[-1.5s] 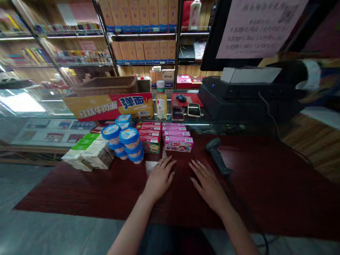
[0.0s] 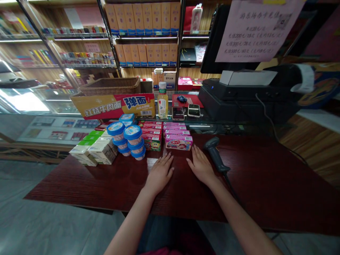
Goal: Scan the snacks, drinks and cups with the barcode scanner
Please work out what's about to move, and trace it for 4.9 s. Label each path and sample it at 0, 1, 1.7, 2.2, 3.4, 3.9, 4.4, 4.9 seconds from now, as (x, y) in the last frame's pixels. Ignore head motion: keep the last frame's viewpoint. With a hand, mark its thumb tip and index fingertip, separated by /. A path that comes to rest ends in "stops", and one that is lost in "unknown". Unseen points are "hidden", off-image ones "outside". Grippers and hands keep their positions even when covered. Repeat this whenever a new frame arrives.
left hand: (172, 168)/(174, 157) (172, 168)/(173, 157) (172, 168)/(174, 157) (172, 168)/(174, 157) (172, 169)/(173, 157) (172, 169)/(173, 157) (167, 162)/(172, 155) (174, 148)/(176, 134)
right hand: (188, 158)/(192, 147) (188, 159)/(191, 149) (188, 159)/(191, 149) (188, 159)/(191, 149) (188, 159)/(190, 149) (188, 159)/(191, 149) (195, 159)/(193, 150) (207, 159)/(216, 149)

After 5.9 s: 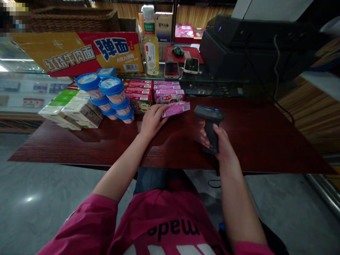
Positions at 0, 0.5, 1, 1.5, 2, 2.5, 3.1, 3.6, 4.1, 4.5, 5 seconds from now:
black handheld barcode scanner: (210, 126) (210, 128) (256, 128) (259, 130) (254, 129) (241, 126) (210, 129) (212, 129) (238, 129) (256, 131) (255, 131)
pink snack box: (176, 108) (176, 109) (211, 113) (231, 96) (234, 92) stops
pink snack box: (169, 96) (169, 96) (169, 96) (169, 96) (169, 96) (168, 96) (178, 104) (183, 107) (193, 106) (233, 104) (238, 96)
left hand: (167, 116)/(169, 106) (167, 117)/(169, 106) (201, 117)/(208, 106) (222, 98)/(229, 89) (223, 95)/(231, 85) (182, 107)/(194, 94) (168, 108)/(174, 100) (171, 111)/(179, 107) (181, 111)/(187, 103) (220, 108)/(227, 99) (226, 100)/(234, 90)
right hand: (213, 124)/(203, 125) (211, 125)/(200, 126) (263, 123)/(247, 124) (268, 123)/(251, 124) (262, 122)/(246, 124) (247, 120)/(233, 122) (214, 124)/(204, 128) (214, 123)/(205, 128) (244, 124)/(231, 126) (266, 124)/(250, 125) (266, 123)/(248, 125)

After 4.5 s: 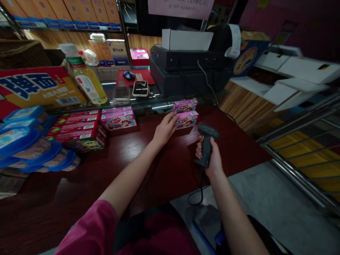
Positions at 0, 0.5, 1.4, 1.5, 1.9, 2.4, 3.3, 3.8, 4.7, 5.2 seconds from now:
black handheld barcode scanner: (207, 142) (206, 142) (163, 149) (164, 150) (165, 153) (166, 153) (214, 143) (220, 145) (162, 142) (167, 140)
pink snack box: (185, 120) (188, 111) stops
pink snack box: (119, 120) (119, 120) (119, 120) (120, 121) (131, 129) (136, 132) (178, 133) (192, 116) stops
pink snack box: (117, 110) (117, 110) (117, 110) (117, 110) (117, 110) (117, 110) (117, 110) (117, 110) (120, 116) (124, 119)
left hand: (176, 125)/(179, 116) (180, 115)/(183, 106) (117, 129)/(115, 114) (117, 128)/(117, 115) (128, 133)/(132, 125) (133, 137)/(138, 128) (172, 136)/(177, 126) (188, 119)/(191, 113) (123, 124)/(118, 108) (118, 125)/(121, 115)
right hand: (210, 137)/(201, 138) (210, 136)/(200, 138) (162, 144)/(158, 148) (163, 144)/(159, 149) (165, 146)/(161, 151) (166, 146)/(161, 152) (220, 138)/(209, 139) (226, 141)/(214, 141) (160, 142)/(156, 143) (165, 141)/(160, 139)

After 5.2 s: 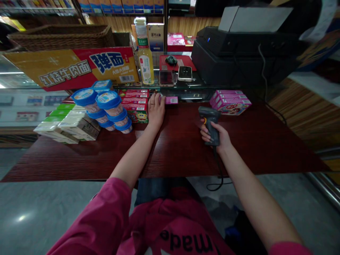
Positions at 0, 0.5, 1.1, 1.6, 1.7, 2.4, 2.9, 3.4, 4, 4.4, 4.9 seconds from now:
black handheld barcode scanner: (210, 123) (210, 126) (212, 126) (268, 136) (274, 136) (273, 138) (239, 133) (191, 131) (187, 135) (189, 137) (192, 140)
pink snack box: (167, 100) (178, 109) (179, 109) (221, 124) (232, 123) (239, 110) stops
snack cup with blue lid: (110, 103) (110, 103) (110, 103) (110, 103) (110, 103) (110, 103) (110, 103) (110, 103) (115, 102) (125, 105) (158, 121)
left hand: (162, 105)/(165, 96) (174, 113)/(178, 107) (175, 114)/(178, 104) (215, 124)/(219, 117) (223, 125)/(231, 116) (230, 113)/(237, 105) (191, 118)/(199, 103) (143, 124)/(145, 108) (119, 111)/(110, 97) (130, 118)/(113, 97) (154, 121)/(155, 120)
right hand: (210, 123)/(203, 121) (210, 124)/(202, 125) (211, 124)/(204, 125) (269, 133)/(259, 134) (276, 133)/(265, 134) (274, 134)/(264, 133) (239, 131)/(232, 135) (190, 128)/(183, 129) (186, 133)/(178, 134) (188, 135)/(180, 136) (195, 138)/(185, 140)

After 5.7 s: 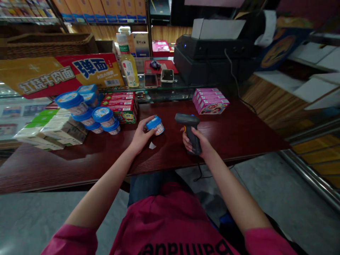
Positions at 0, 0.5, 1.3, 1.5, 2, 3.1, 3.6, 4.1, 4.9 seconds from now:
black handheld barcode scanner: (190, 131) (261, 129) (264, 130) (263, 130) (198, 128) (173, 140) (174, 140) (171, 142) (213, 133)
snack cup with blue lid: (175, 124) (219, 128) (231, 114) stops
snack cup with blue lid: (104, 117) (104, 117) (104, 117) (104, 117) (104, 117) (144, 129) (147, 130) (142, 126) (175, 131)
right hand: (191, 128)/(183, 130) (264, 126)/(254, 128) (268, 126)/(256, 128) (267, 125)/(255, 127) (196, 125)/(191, 128) (170, 139)/(166, 140) (172, 139)/(167, 140) (169, 140)/(165, 144) (213, 130)/(205, 131)

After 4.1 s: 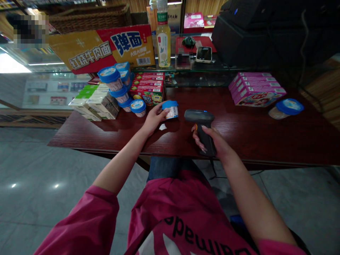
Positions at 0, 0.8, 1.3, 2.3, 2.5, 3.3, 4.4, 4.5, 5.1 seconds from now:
black handheld barcode scanner: (203, 129) (258, 127) outside (335, 135) (332, 135) (226, 114) (188, 120) stops
snack cup with blue lid: (170, 110) (203, 119) (290, 124) (306, 94) (305, 95) (293, 103) stops
snack cup with blue lid: (139, 108) (139, 108) (139, 108) (139, 108) (139, 108) (139, 108) (160, 111) stops
left hand: (170, 109)/(168, 103) (205, 126)/(210, 110) (285, 129)/(307, 121) (306, 96)/(324, 87) (303, 98)/(321, 90) (176, 110)/(186, 98) (157, 113)/(157, 104) (155, 112)/(155, 104) (158, 113)/(155, 105)
right hand: (202, 127)/(194, 130) (260, 123)/(245, 124) outside/(332, 133) outside/(320, 130) outside/(317, 130) (226, 110)/(218, 114) (188, 116)/(181, 122) (188, 117)/(181, 123) (186, 119)/(180, 125)

